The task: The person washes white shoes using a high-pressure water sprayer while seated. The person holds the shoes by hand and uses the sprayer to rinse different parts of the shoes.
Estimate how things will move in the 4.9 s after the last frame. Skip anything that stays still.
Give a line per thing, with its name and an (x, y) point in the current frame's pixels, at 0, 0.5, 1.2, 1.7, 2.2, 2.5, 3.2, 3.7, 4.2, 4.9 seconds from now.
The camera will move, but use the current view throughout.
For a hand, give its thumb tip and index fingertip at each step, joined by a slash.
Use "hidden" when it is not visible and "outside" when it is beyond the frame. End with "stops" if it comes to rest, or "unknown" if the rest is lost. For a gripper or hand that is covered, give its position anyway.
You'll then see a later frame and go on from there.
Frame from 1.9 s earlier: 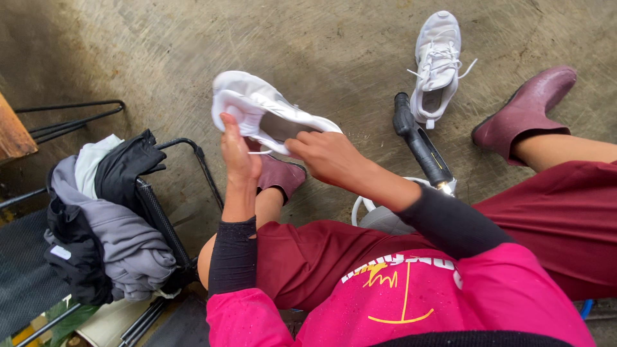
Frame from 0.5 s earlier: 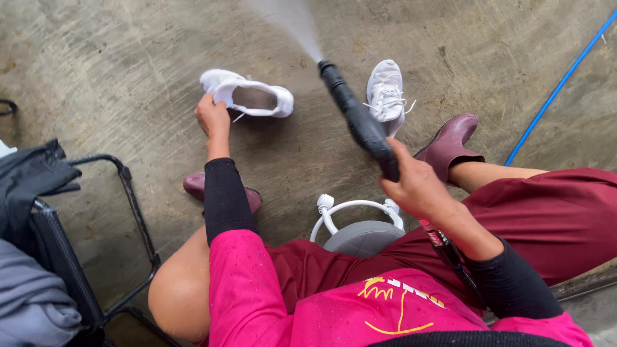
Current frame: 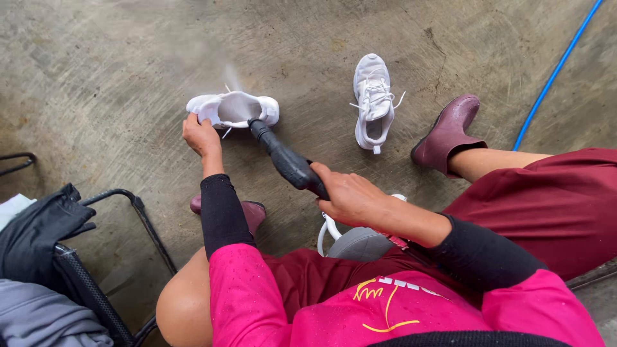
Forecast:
white sneaker: (232, 109) (232, 112) (232, 114) (233, 115) (233, 114) (232, 116) (200, 96) (126, 65) (188, 87) (268, 117)
black pressure sprayer gun: (289, 162) (283, 160) (282, 160) (281, 158) (281, 157) (325, 132) (350, 118) stops
left hand: (208, 120)/(201, 119) (206, 122)/(199, 120) (203, 125)/(200, 119) (205, 124)/(201, 119) (207, 124)/(202, 118) (206, 126)/(197, 119) (160, 99)/(165, 91) (48, 115)/(76, 117) (131, 93)/(134, 78) (220, 107)/(231, 105)
right hand: (319, 202)/(312, 168) (313, 197)/(306, 168) (316, 193)/(305, 167) (315, 191)/(303, 163) (315, 190)/(302, 162) (343, 179)/(342, 142) (357, 160)/(363, 132) (361, 158)/(367, 128) (359, 157)/(367, 127) (354, 156)/(361, 130)

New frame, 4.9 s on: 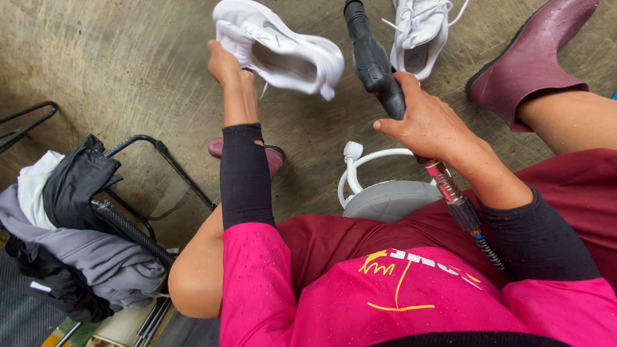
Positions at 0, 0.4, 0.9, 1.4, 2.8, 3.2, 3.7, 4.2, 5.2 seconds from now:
white sneaker: (277, 48) (267, 38) (263, 41) (280, 39) (282, 48) (260, 39) (168, 25) (249, 110) (337, 128)
black pressure sprayer gun: (373, 63) (377, 61) (381, 58) (388, 62) (391, 61) (388, 65) (403, 97) (404, 91) (410, 195)
left hand: (215, 42)/(229, 35) (239, 42)/(216, 27) (232, 29)/(237, 31) (206, 7)/(210, 32) (281, 76)/(245, 66) (239, 43)/(244, 40) (5, 71)/outside (137, 101)/(142, 71) (220, 121)/(209, 125)
right hand: (377, 125)/(392, 81) (380, 124)/(397, 79) (384, 117)/(399, 74) (388, 123)/(402, 75) (389, 118)/(403, 68) (387, 115)/(397, 81) (382, 123)/(393, 87) (372, 117)/(390, 67) (434, 160)/(410, 90)

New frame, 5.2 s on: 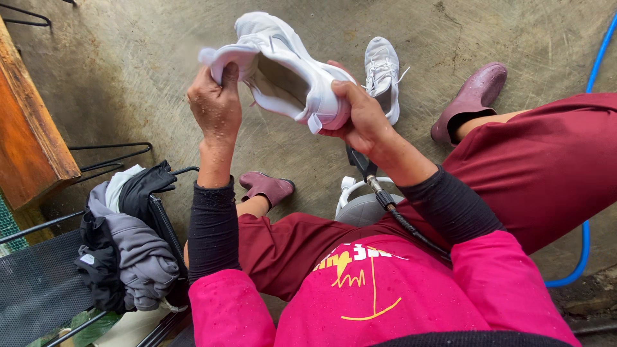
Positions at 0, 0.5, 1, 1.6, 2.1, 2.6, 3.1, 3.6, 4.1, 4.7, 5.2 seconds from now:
white sneaker: (284, 72) (295, 62) (302, 84) (300, 96) (282, 124) (254, 114) (265, 124) (244, 116) (304, 111) (310, 110) (309, 113)
black pressure sprayer gun: (360, 159) (360, 159) (360, 159) (360, 159) (360, 159) (343, 123) (349, 126) (350, 108) (347, 116) (351, 146) (355, 150)
left hand: (232, 61)/(229, 75) (239, 31)/(227, 41) unknown
right hand: (333, 89)/(326, 63) (338, 71)/(335, 57) (345, 79)/(316, 91) (333, 110)/(339, 94) (322, 152)/(325, 117) (356, 164)/(357, 128) (365, 145)/(362, 130) (366, 126)/(363, 113) (370, 150)/(376, 145) (366, 177)/(379, 173) (371, 183)/(383, 178)

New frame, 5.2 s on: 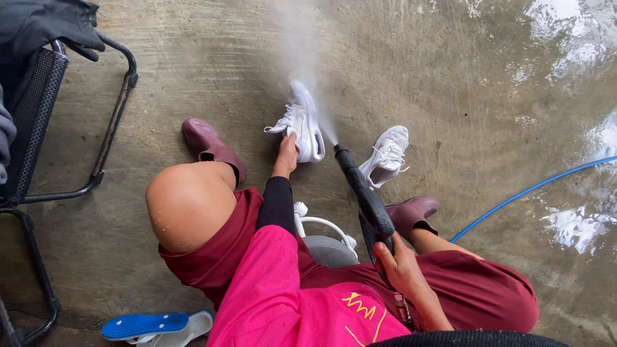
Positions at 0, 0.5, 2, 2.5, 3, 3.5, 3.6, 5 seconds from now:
white sneaker: (304, 121) (307, 121) (308, 119) (309, 120) (314, 129) (312, 117) (312, 120) (306, 119)
black pressure sprayer gun: (371, 204) (365, 221) (362, 207) (361, 209) (368, 209) (371, 183) (367, 192) (363, 222)
left hand: (296, 133)/(298, 128) (289, 128)/(299, 131) (288, 128)/(305, 128) (290, 128)/(308, 128) (303, 124)/(313, 120) (314, 137)/(310, 125) (311, 138)/(307, 127) (302, 140)/(303, 147)
right hand: (378, 243)/(378, 241) (376, 254)/(376, 256) (371, 242)/(373, 244) (371, 243)/(373, 243) (377, 233)/(376, 230) (374, 218)/(378, 222) (373, 224)/(376, 229) (374, 252)/(378, 259)

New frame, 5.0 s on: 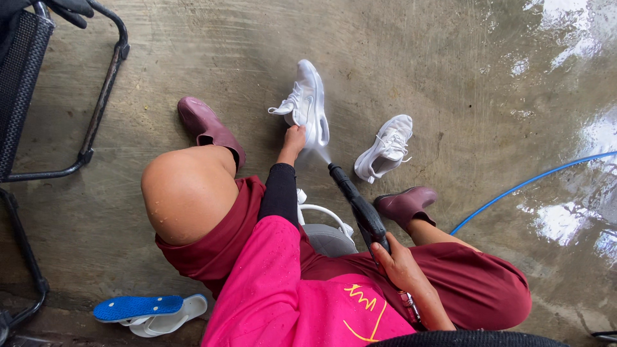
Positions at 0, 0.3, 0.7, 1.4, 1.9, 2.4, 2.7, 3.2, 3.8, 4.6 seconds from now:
black pressure sprayer gun: (364, 213) (373, 204) (372, 197) (368, 199) (365, 198) (372, 187) (383, 180) (391, 179) (407, 194) (409, 198)
left hand: (303, 125)/(303, 132) (297, 126)/(298, 131) (295, 130)/(296, 131) (296, 135)/(301, 130) (298, 136)/(301, 132) (304, 128)/(302, 126) (297, 128)/(298, 129) (326, 133)/(306, 124) (302, 114)/(301, 106) (296, 113)/(300, 112)
right hand: (375, 244)/(379, 250) (381, 236)/(385, 244) (380, 230)/(381, 235) (374, 232)/(377, 236) (373, 232)/(375, 236) (378, 221)/(381, 228) (387, 212)/(388, 220) (395, 209)/(397, 218) (411, 229)/(409, 241) (416, 233)/(410, 244)

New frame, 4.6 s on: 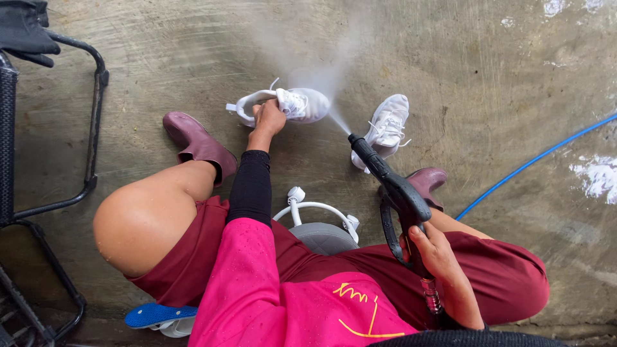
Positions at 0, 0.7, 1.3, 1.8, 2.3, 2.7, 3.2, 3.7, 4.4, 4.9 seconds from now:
white sneaker: (285, 106) (300, 107) (289, 111) (271, 106) (277, 107) (287, 106) (290, 101) (277, 104) (278, 116) (279, 119)
black pressure sprayer gun: (399, 192) (395, 183) (408, 166) (377, 200) (370, 221) (375, 219) (372, 220) (377, 202) (374, 201) (370, 201)
left hand: (279, 112)/(284, 110) (283, 129)/(271, 113) (314, 130)/(302, 133) (260, 134)/(277, 124) (268, 130)/(278, 130) (279, 125)/(280, 122) (286, 118)/(280, 114) (272, 125)/(275, 122) (277, 139)/(287, 139) (277, 141)/(285, 139)
right hand: (408, 228)/(404, 240) (402, 215)/(399, 228) (412, 200)/(399, 216) (392, 235)/(390, 250) (384, 255)/(387, 267) (389, 255)/(392, 268) (386, 256)/(390, 267) (385, 241)/(387, 249) (383, 238)/(385, 247) (381, 241)/(382, 246)

